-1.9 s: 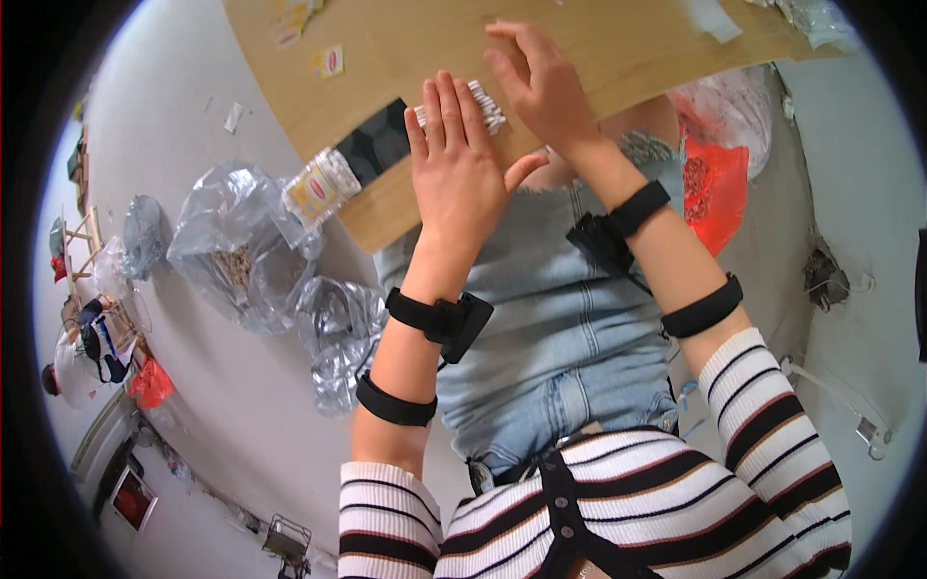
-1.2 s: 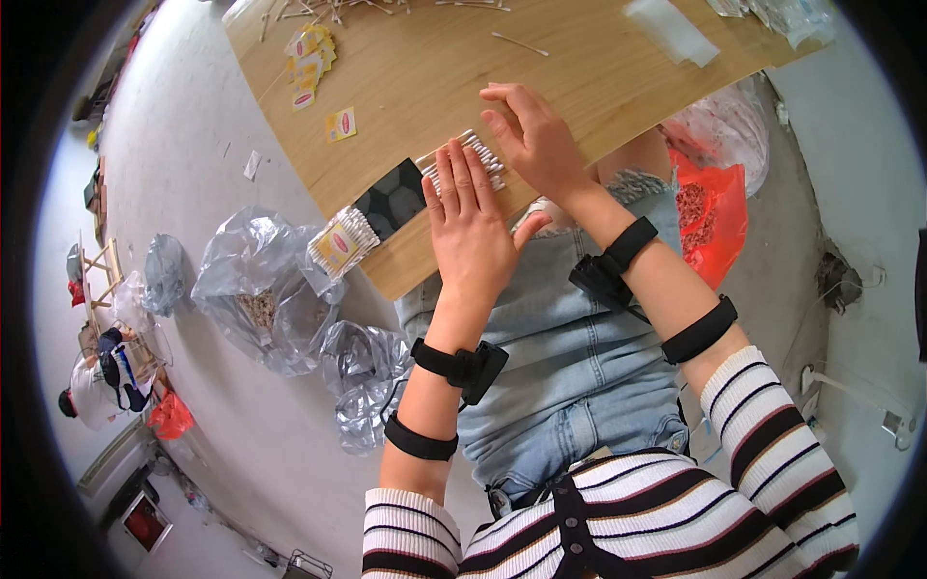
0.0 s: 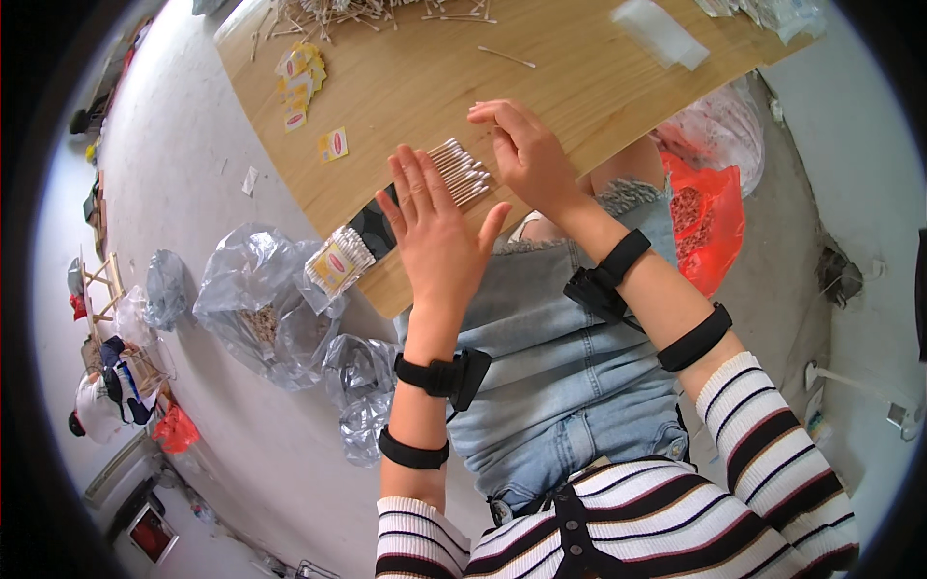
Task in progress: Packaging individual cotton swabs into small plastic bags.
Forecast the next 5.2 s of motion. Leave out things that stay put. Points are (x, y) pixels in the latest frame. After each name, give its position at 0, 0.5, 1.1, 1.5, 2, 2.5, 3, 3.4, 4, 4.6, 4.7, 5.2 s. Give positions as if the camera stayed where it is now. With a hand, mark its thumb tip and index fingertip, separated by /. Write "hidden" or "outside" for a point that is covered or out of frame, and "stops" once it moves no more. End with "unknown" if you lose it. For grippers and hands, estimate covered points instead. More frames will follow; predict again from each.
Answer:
small bunch of cotton swabs: hidden hidden hidden hidden hidden hidden hidden hidden hidden (423, 159) (421, 140) (432, 105)
left hand: (508, 206)/(417, 155) (519, 197)/(431, 146) stops
right hand: (493, 132)/(480, 119) (505, 157)/(495, 172) (510, 149)/(499, 160) (503, 157)/(495, 169) (502, 154)/(489, 165) (505, 149)/(488, 158) (497, 143)/(484, 149) (497, 136)/(479, 141) (488, 140)/(477, 145) (453, 144)/(451, 141) (450, 127)/(449, 123) (505, 124)/(485, 112)

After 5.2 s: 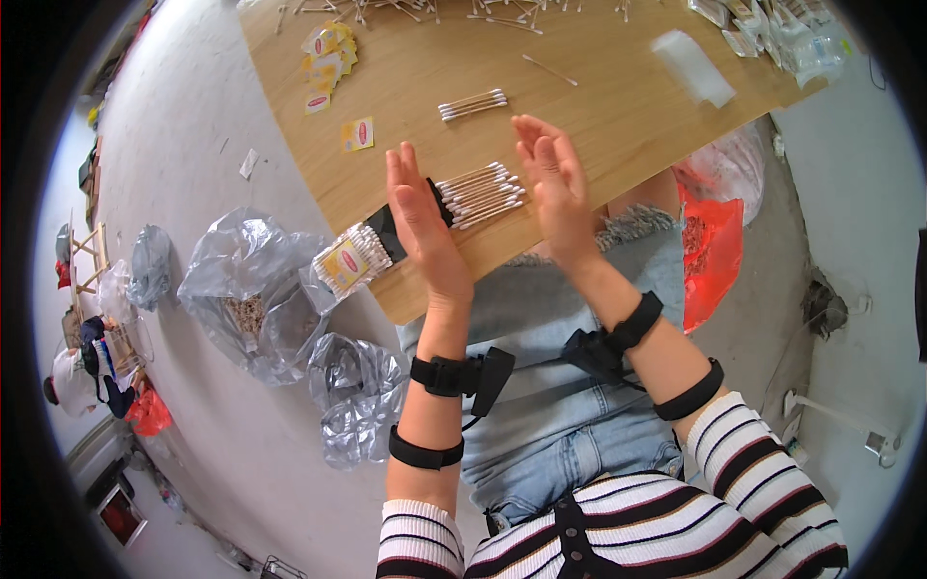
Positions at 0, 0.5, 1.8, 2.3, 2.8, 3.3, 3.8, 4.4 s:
small clear bag of cotton swabs with yellow label: (350, 259) (350, 259) (377, 250) (378, 249) (378, 248) (361, 286) (346, 290) (482, 228)
large row of cotton swabs: (479, 195) (477, 199) (402, 237) hidden hidden hidden hidden hidden
right hand: (543, 138)/(519, 122) (528, 136)/(492, 121) (385, 190)/(358, 157) (367, 202)/(349, 168) (365, 154)/(349, 150) (321, 246)/(321, 203) (451, 231)/(435, 213) (503, 212)/(464, 190)

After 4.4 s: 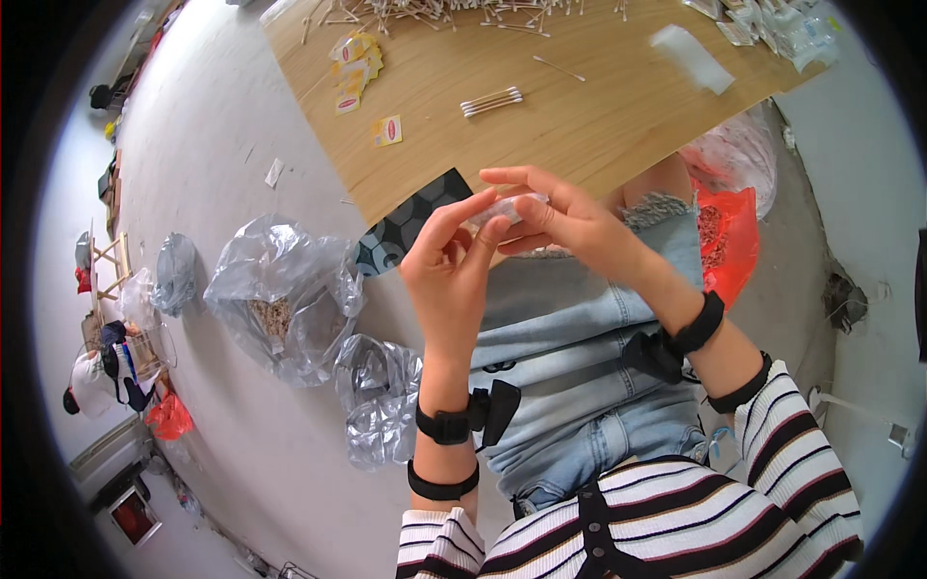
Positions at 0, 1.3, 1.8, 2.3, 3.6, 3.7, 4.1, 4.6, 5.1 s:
small clear bag of cotton swabs with yellow label: (503, 214) (513, 221) (507, 226) (495, 218) (494, 205) (492, 200) (490, 209) (496, 219) (498, 232)
left hand: (493, 219)/(484, 199) (484, 217)/(497, 206) (506, 240)/(503, 213) (494, 217)/(493, 202) (474, 207)/(476, 188) (479, 207)/(476, 189) (495, 214)/(486, 188) (488, 219)/(486, 205) (489, 231)/(484, 225)
right hand: (521, 192)/(484, 177) (523, 190)/(488, 200) (515, 217)/(483, 207) (515, 206)/(508, 199) (502, 192)/(499, 185) (502, 197)/(497, 186) (510, 198)/(499, 193) (513, 207)/(503, 204) (507, 218)/(506, 217)

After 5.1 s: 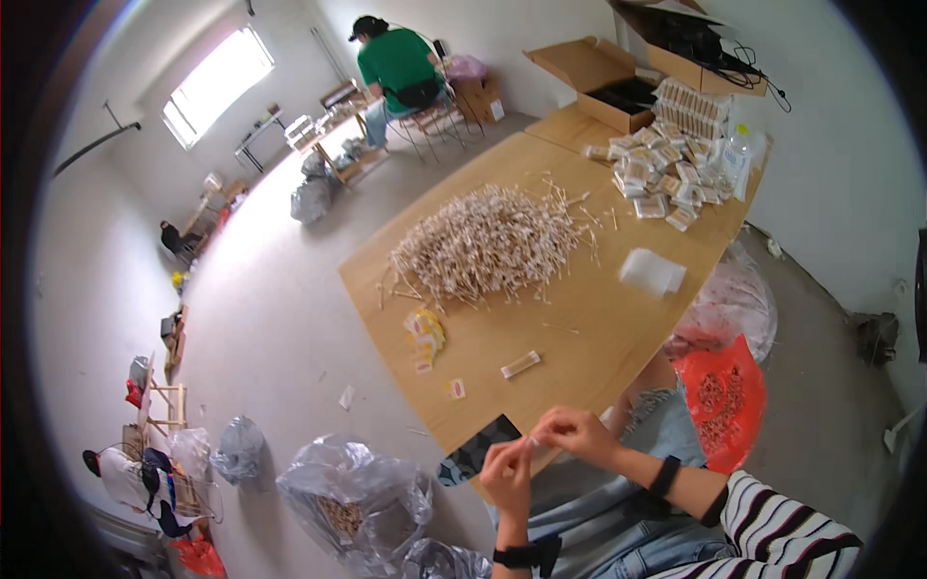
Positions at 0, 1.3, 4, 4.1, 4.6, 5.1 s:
small clear bag of cotton swabs with yellow label: (536, 446) (580, 521) hidden hidden hidden hidden
small bunch of cotton swabs: (521, 365) (521, 365) (521, 365) (521, 365) (515, 363) (530, 387)
left hand: (529, 446)/(525, 442) (560, 530)/(559, 535) outside/(383, 558) (443, 513)/(428, 491) (534, 442)/(502, 411) (567, 404)/(531, 380)
right hand: (540, 436)/(539, 435) (600, 513)/(605, 506) (886, 344)/(877, 356) (751, 361)/(727, 362) (532, 373)/(518, 356) (568, 336)/(561, 326)

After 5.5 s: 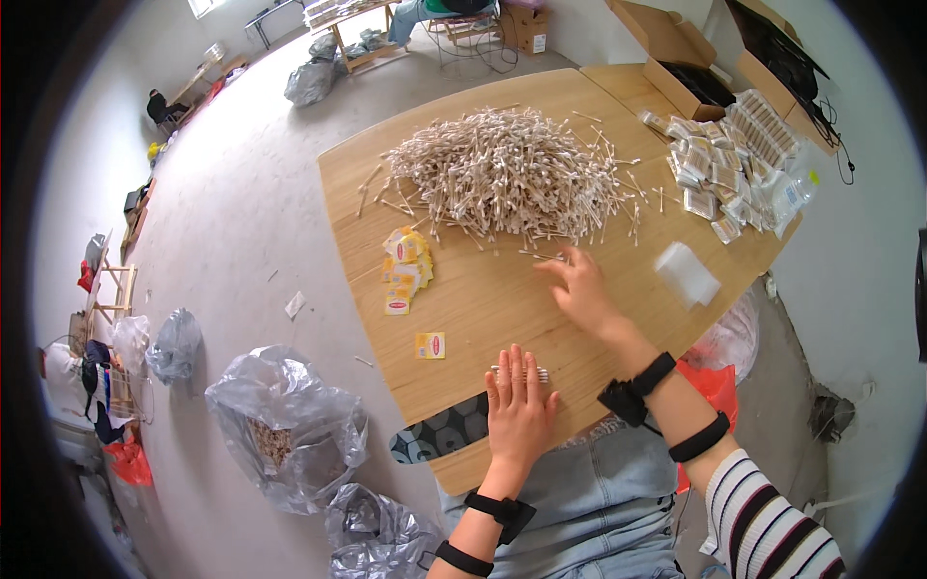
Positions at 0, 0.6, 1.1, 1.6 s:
single cotton swab: (549, 259) (550, 241) (513, 331) (511, 330)
left hand: (553, 393)/(525, 358) (537, 395)/(535, 369) (529, 385)/(526, 362) (525, 383)/(523, 364)
right hand: (549, 293)/(537, 274) (551, 267)/(543, 246) (562, 353)/(546, 334) (662, 285)/(668, 274)

